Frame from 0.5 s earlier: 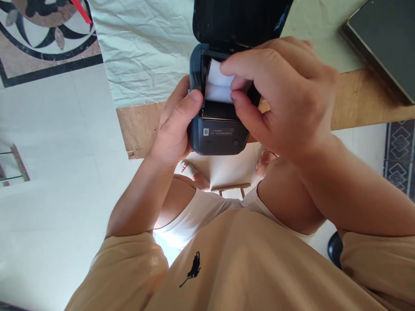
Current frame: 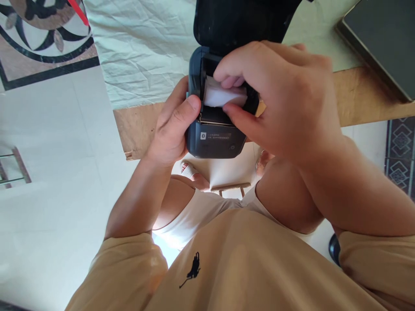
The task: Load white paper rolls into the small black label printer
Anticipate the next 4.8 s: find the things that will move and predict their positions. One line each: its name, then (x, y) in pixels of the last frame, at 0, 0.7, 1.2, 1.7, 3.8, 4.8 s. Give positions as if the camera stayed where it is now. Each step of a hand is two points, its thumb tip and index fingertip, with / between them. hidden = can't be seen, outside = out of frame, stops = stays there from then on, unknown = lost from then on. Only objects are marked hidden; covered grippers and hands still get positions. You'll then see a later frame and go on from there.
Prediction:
small black label printer: (220, 102) (217, 101) (217, 102) (215, 102) (217, 93) (213, 96)
thin white paper roll with wide core: (224, 92) (217, 102) (221, 102) (218, 97) (217, 115) (214, 128)
left hand: (196, 94)/(215, 81) (181, 90)/(207, 92) (209, 127)/(201, 47) (203, 113)/(197, 55) (211, 140)/(195, 59) (199, 109)/(200, 71)
right hand: (235, 109)/(222, 85) (242, 117)/(225, 110) unknown

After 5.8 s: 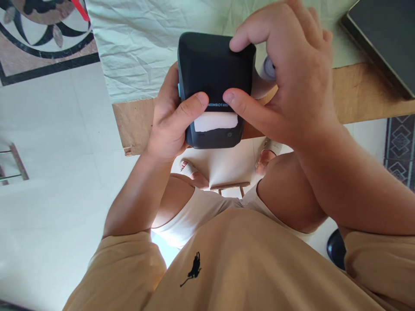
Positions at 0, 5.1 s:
left hand: (200, 94)/(204, 64) (165, 59)/(216, 59)

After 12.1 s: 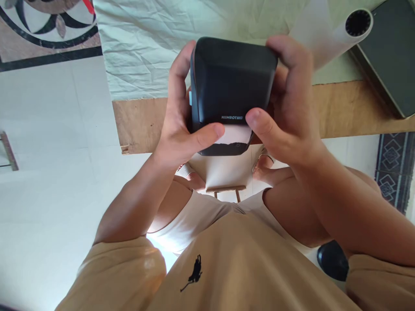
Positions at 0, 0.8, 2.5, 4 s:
small black label printer: (230, 95) (230, 88) (244, 112) (232, 101)
thick white paper roll with narrow core: (235, 134) (226, 134) (245, 114) (295, 92)
left hand: (224, 118)/(206, 56) (181, 63)/(218, 33) (220, 109)/(232, 107) (190, 87)/(219, 90)
right hand: (251, 123)/(267, 50) (244, 124)/(257, 33) (249, 133)/(251, 99) (298, 103)/(314, 55)

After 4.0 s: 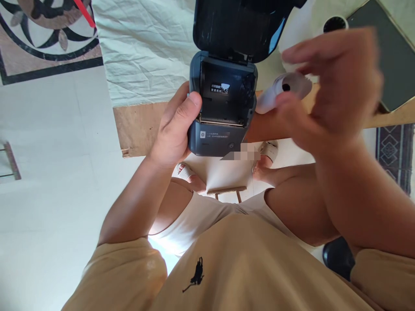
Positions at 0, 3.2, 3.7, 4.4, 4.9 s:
thin white paper roll with wide core: (332, 30) (216, 106) (226, 112) (221, 140) (221, 139)
thick white paper roll with narrow core: (279, 92) (279, 92) (279, 92) (279, 92) (270, 96)
right hand: (283, 102)/(292, 58) (227, 93)/(227, 110) unknown

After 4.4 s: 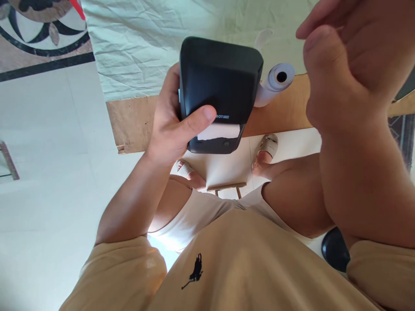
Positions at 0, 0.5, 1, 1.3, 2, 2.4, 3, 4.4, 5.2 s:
small black label printer: (219, 93) (219, 93) (220, 94) (220, 94) (219, 94) (220, 94) (220, 94) (217, 96) (218, 82)
thick white paper roll with narrow core: (274, 84) (272, 84) (271, 84) (276, 83) (287, 68) (287, 62) (293, 59) outside outside
left hand: (199, 122)/(200, 63) (207, 116)/(203, 65) (205, 121)/(204, 66) (204, 121)/(203, 67) (203, 112)/(203, 67) (206, 108)/(205, 67) (205, 113)/(206, 66) (201, 114)/(205, 73) (156, 55)/(213, 51)
right hand: (308, 46)/(291, 36) (280, 78)/(274, 59) (291, 62)/(271, 56) (271, 88)/(264, 70) (273, 91)/(282, 53) (282, 84)/(283, 46) (289, 83)/(287, 31) unknown

